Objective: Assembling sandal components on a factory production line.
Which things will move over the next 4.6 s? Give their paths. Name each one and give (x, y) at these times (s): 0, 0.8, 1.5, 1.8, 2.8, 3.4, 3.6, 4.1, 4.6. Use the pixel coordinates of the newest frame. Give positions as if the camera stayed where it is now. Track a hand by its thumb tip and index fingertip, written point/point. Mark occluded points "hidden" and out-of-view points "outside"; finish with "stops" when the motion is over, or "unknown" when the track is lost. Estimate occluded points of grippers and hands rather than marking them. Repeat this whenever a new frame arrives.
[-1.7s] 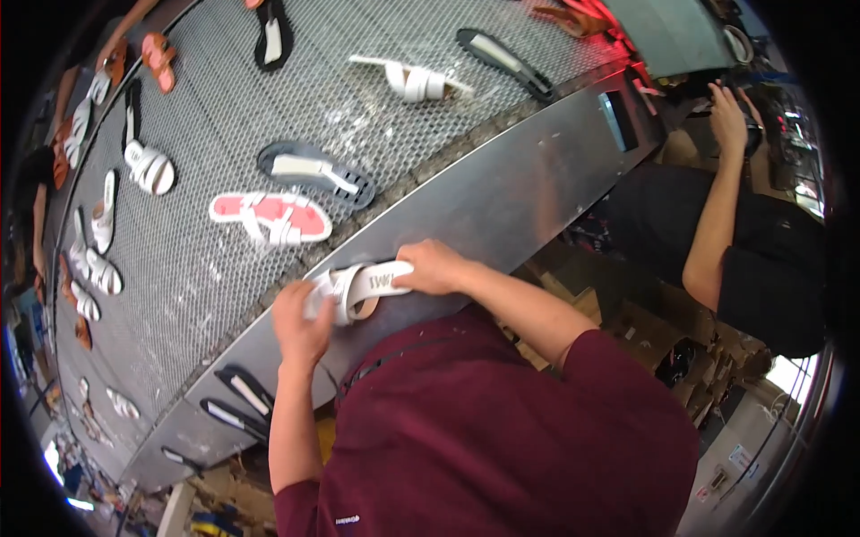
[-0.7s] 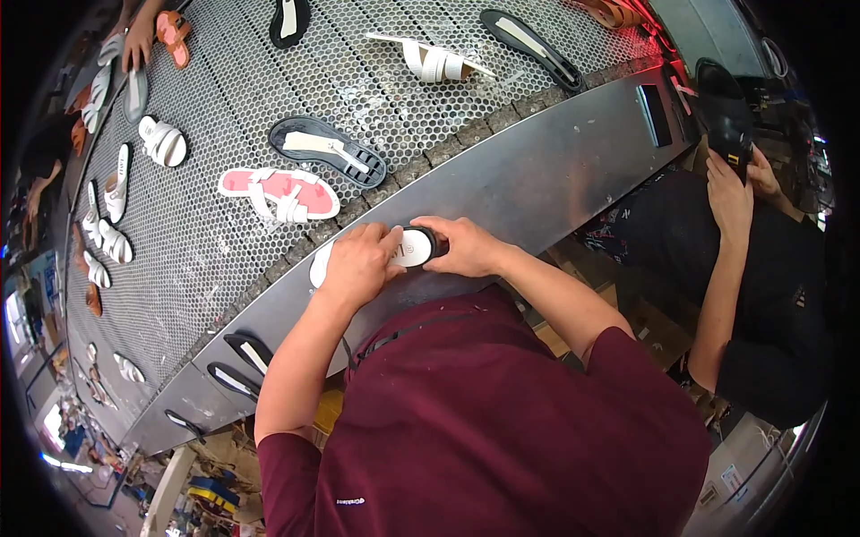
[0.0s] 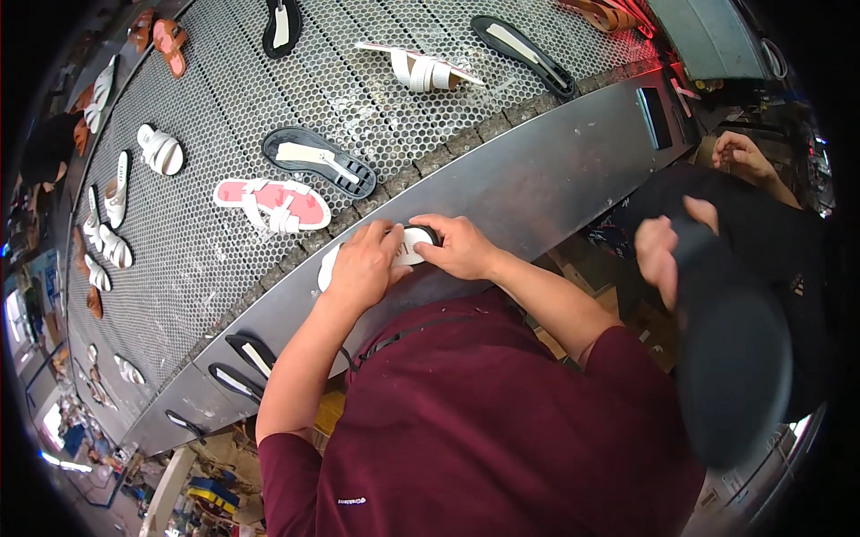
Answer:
white strappy sandal with black sole: (380, 255) (396, 228) (406, 224) (411, 224) outside stops
white sandal upper with pink underside: (273, 204) (273, 204) (273, 204) (273, 204) (273, 204) (389, 230) (463, 201) (492, 190) (512, 171)
black sole with white strip: (318, 161) (318, 161) (318, 161) (318, 161) (318, 161) (318, 161) (318, 161) (326, 169) (391, 162)
left hand: (404, 270)/(399, 225) (389, 201)/(384, 215) (393, 237)/(405, 235) (399, 236)/(408, 237) (288, 229)/(252, 238) (318, 212)/(328, 213) (287, 168)/(252, 174) (289, 156)/(250, 161) (287, 159)/(301, 142)
right hand: (420, 247)/(415, 222) (407, 230)/(407, 235) (426, 216)/(422, 219) (432, 229)/(433, 233) (341, 74)/(356, 55) (446, 213)/(431, 205) (499, 211)/(493, 205) (520, 214)/(514, 203) (525, 193)/(518, 186)

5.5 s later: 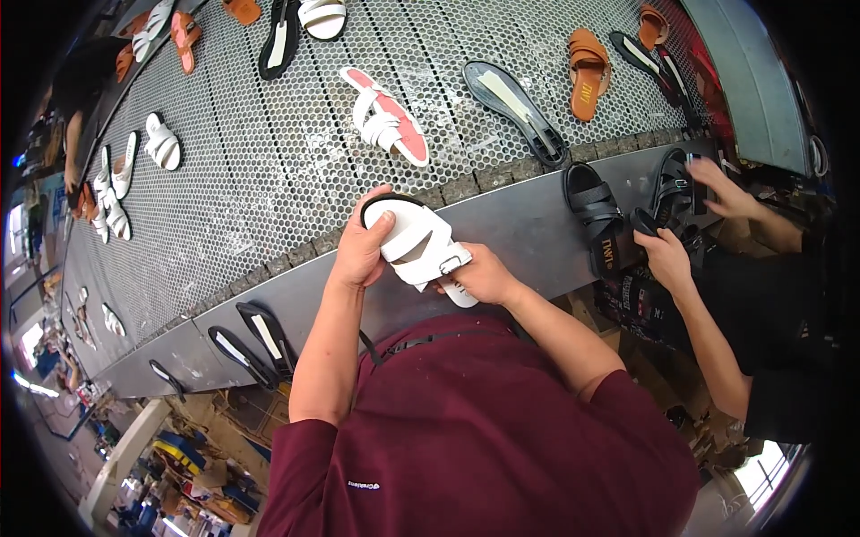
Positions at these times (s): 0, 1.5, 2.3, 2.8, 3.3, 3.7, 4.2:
white sandal upper with pink underside: (419, 247) (458, 254) (478, 248) (520, 233) (530, 232) (544, 224) (563, 221)
black sole with white strip: (410, 246) (469, 243) (490, 235) (530, 229) (540, 233) (550, 228) (568, 225)
left hand: (393, 213)/(390, 189) (395, 244)/(400, 235) (393, 233)/(394, 238) (497, 266)/(507, 226) (500, 261)/(517, 220) (513, 257)/(527, 214) (524, 258)/(537, 215)
right hand: (442, 268)/(433, 268) (454, 266)/(456, 271) (492, 270)/(494, 255) (504, 252)/(509, 242) (525, 252)/(527, 214) (536, 258)/(532, 215) (545, 259)/(541, 216)

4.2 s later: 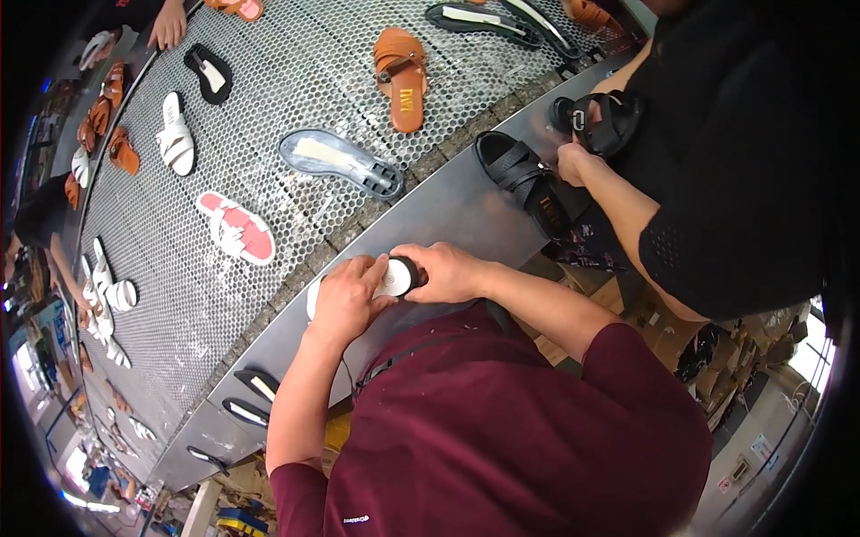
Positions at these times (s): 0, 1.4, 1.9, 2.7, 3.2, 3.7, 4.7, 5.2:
white sandal upper with pink underside: (360, 286) (399, 244) (403, 237) (302, 22) stops
black sole with white strip: (368, 286) (400, 239) (404, 231) (302, 25) stops
white sandal upper with pink underside: (235, 227) (235, 227) (235, 227) (235, 227) (245, 234) (415, 268) (476, 190) (461, 194)
black sole with white strip: (340, 162) (340, 162) (340, 162) (340, 162) (393, 196) (434, 205) (424, 201) (437, 182)
left hand: (389, 303)/(384, 260) (370, 233)/(380, 231) (386, 230)/(388, 236) (247, 264)/(258, 266) (244, 294)/(238, 284) (345, 262)/(356, 255) (349, 189)/(368, 175) (417, 173)/(392, 150)
right hand: (409, 297)/(393, 256) (408, 232)/(406, 240) (417, 228)/(413, 233) (336, 157)/(345, 108) (420, 230)/(402, 198) (467, 251)/(440, 238) (497, 205)/(490, 202) (488, 210)/(479, 207)

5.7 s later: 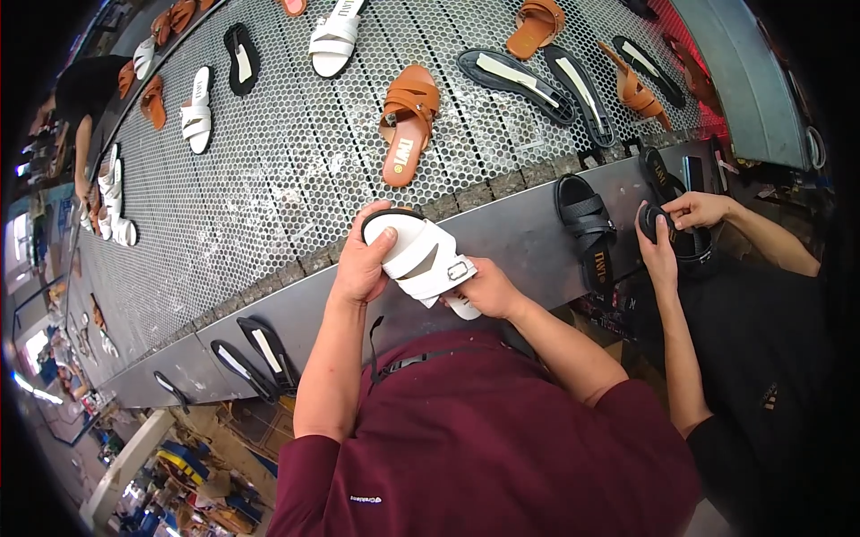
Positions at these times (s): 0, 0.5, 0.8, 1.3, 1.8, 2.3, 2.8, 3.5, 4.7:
white sandal upper with pink underside: (421, 260) (429, 258) (433, 259) (441, 266) (454, 282) (459, 263) (476, 257) (495, 250) (528, 217)
black sole with white strip: (414, 256) (423, 255) (428, 256) (435, 264) (453, 272) (458, 262) (477, 258) (500, 251) (533, 212)
left hand: (395, 230)/(388, 204) (398, 223)/(397, 204) (404, 227)/(405, 209) (417, 254)/(422, 243) (420, 257)/(418, 254) (397, 255)/(390, 247) (505, 282)/(518, 246) (512, 274)/(521, 238) (533, 199)/(516, 201)
right hand: (445, 278)/(435, 280) (452, 278)/(442, 277) (458, 280)/(448, 277) (466, 280)/(456, 277) (473, 286)/(475, 281) (509, 272)/(513, 258) (517, 270)/(521, 254) (535, 274)/(527, 233) (547, 212)/(537, 199)

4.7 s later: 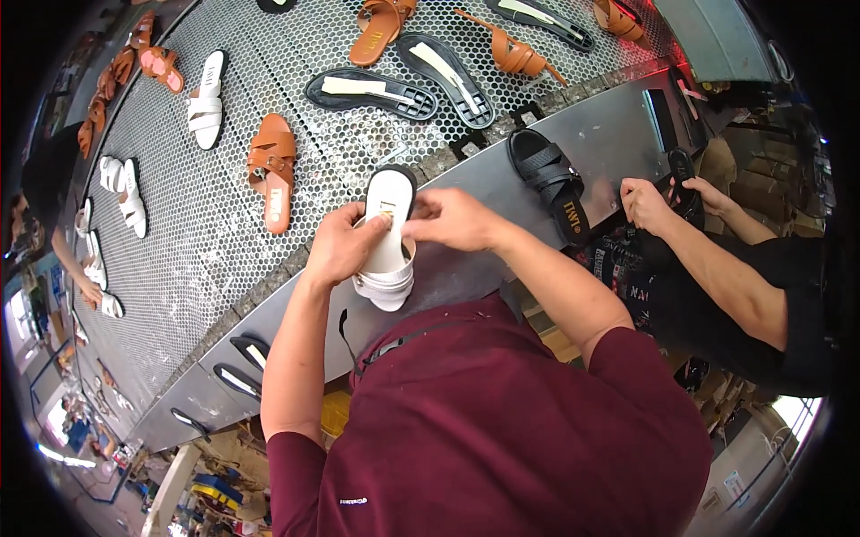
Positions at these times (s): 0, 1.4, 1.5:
white sandal upper with pink underside: (387, 239) (350, 133) (339, 108)
black sole with white strip: (388, 234) (352, 136) (341, 111)
left hand: (388, 220)/(381, 221) (319, 228)/(310, 224) (315, 226)/(298, 223)
right hand: (406, 228)/(404, 212) (383, 176)/(368, 153) (371, 154)/(358, 132)

